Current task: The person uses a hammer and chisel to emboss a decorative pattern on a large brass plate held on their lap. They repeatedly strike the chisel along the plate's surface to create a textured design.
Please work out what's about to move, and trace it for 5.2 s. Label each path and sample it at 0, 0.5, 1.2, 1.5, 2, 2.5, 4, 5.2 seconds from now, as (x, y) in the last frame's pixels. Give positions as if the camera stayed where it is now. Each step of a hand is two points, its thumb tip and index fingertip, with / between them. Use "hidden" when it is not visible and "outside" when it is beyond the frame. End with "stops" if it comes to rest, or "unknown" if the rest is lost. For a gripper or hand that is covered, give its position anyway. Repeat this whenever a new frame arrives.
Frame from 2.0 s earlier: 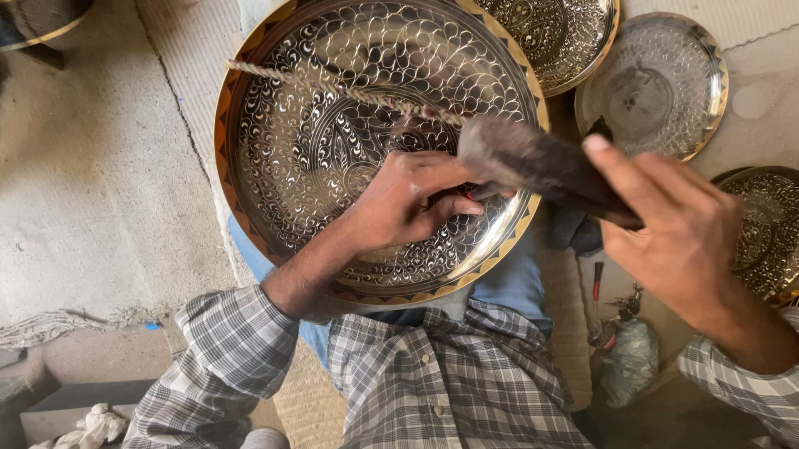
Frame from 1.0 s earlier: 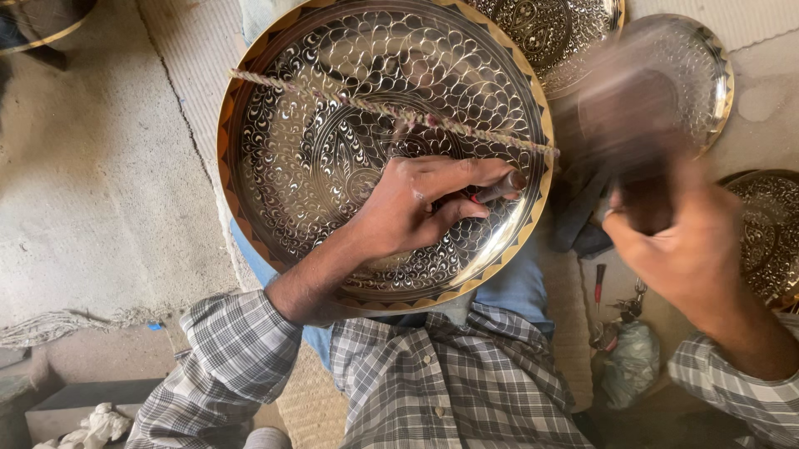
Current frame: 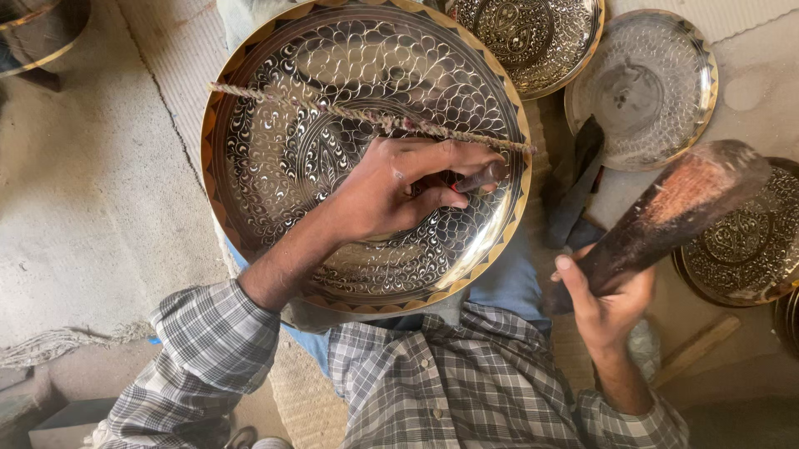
dark wooden mallet: (655, 222) (712, 288) (588, 177) (579, 173) (569, 172) (586, 171) (577, 154) (558, 154)
left hand: (459, 196)/(494, 152) (471, 213)/(506, 171) (470, 209)/(504, 170) (470, 207)/(504, 170) (469, 204)/(504, 171) (472, 203)/(507, 165) (464, 187)/(503, 152) (459, 184)/(497, 153)
right hand: (566, 261)/(614, 228) (658, 255)/outside (580, 227)/(621, 166) (586, 225)/(612, 168) (590, 221)/(620, 154) (594, 220)/(615, 171) (589, 212)/(629, 135) (595, 203)/(630, 120)

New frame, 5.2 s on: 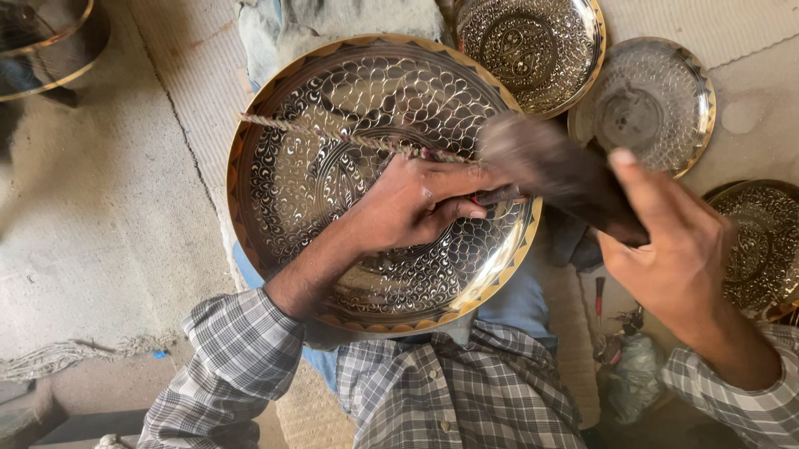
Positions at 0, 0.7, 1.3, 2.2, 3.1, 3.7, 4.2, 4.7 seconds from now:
dark wooden mallet: (564, 178) (766, 135) (544, 170) (600, 126) (560, 147) (653, 92) (540, 151) (622, 196)
small metal chisel: (498, 196) (478, 177) (475, 187) (482, 174) (482, 176) (469, 165) (462, 175) (447, 172)
left hand: (470, 205)/(508, 178) (472, 202)/(484, 155) (470, 208)/(480, 168) (466, 200)/(483, 158) (465, 200)/(486, 159) (462, 191)/(471, 147) (463, 195)/(470, 153) (457, 198)/(456, 150)
right hand: (599, 225)/(633, 150) (673, 194)/(768, 156) (601, 219)/(606, 133) (599, 202)/(638, 111) (591, 199)/(594, 123) (617, 177)/(670, 105) (607, 193)/(613, 106) (560, 237)/(586, 208)

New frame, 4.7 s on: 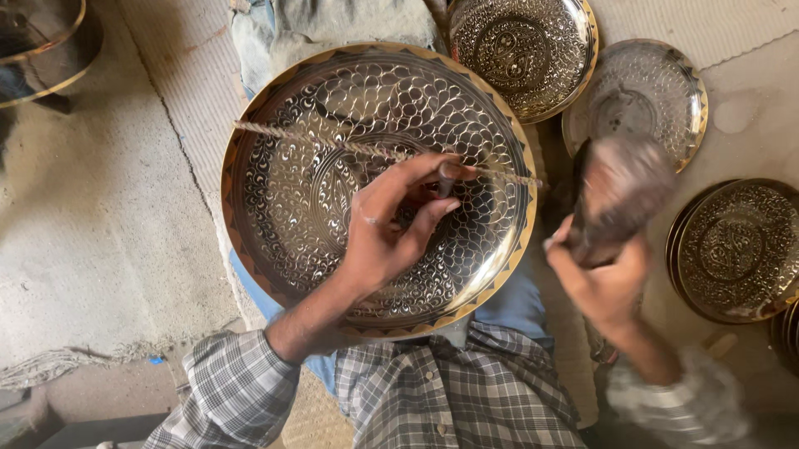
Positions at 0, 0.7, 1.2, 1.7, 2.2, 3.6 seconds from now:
dark wooden mallet: (618, 200) (633, 295) (710, 376) (682, 318) (649, 285) (577, 265)
small metal chisel: (444, 180) (504, 254) (507, 271) (508, 274) (503, 258) (504, 264)
left hand: (454, 205)/(452, 159) (488, 269)/(522, 239) (487, 278)/(529, 266) (472, 265)/(529, 268) (483, 263)/(519, 244) (486, 264)/(520, 245)
right hand: (557, 241)/(583, 211) (559, 334)/(593, 319) (630, 358)/(762, 368) (595, 325)/(633, 315) (600, 314)/(671, 289) (610, 297)/(644, 247)

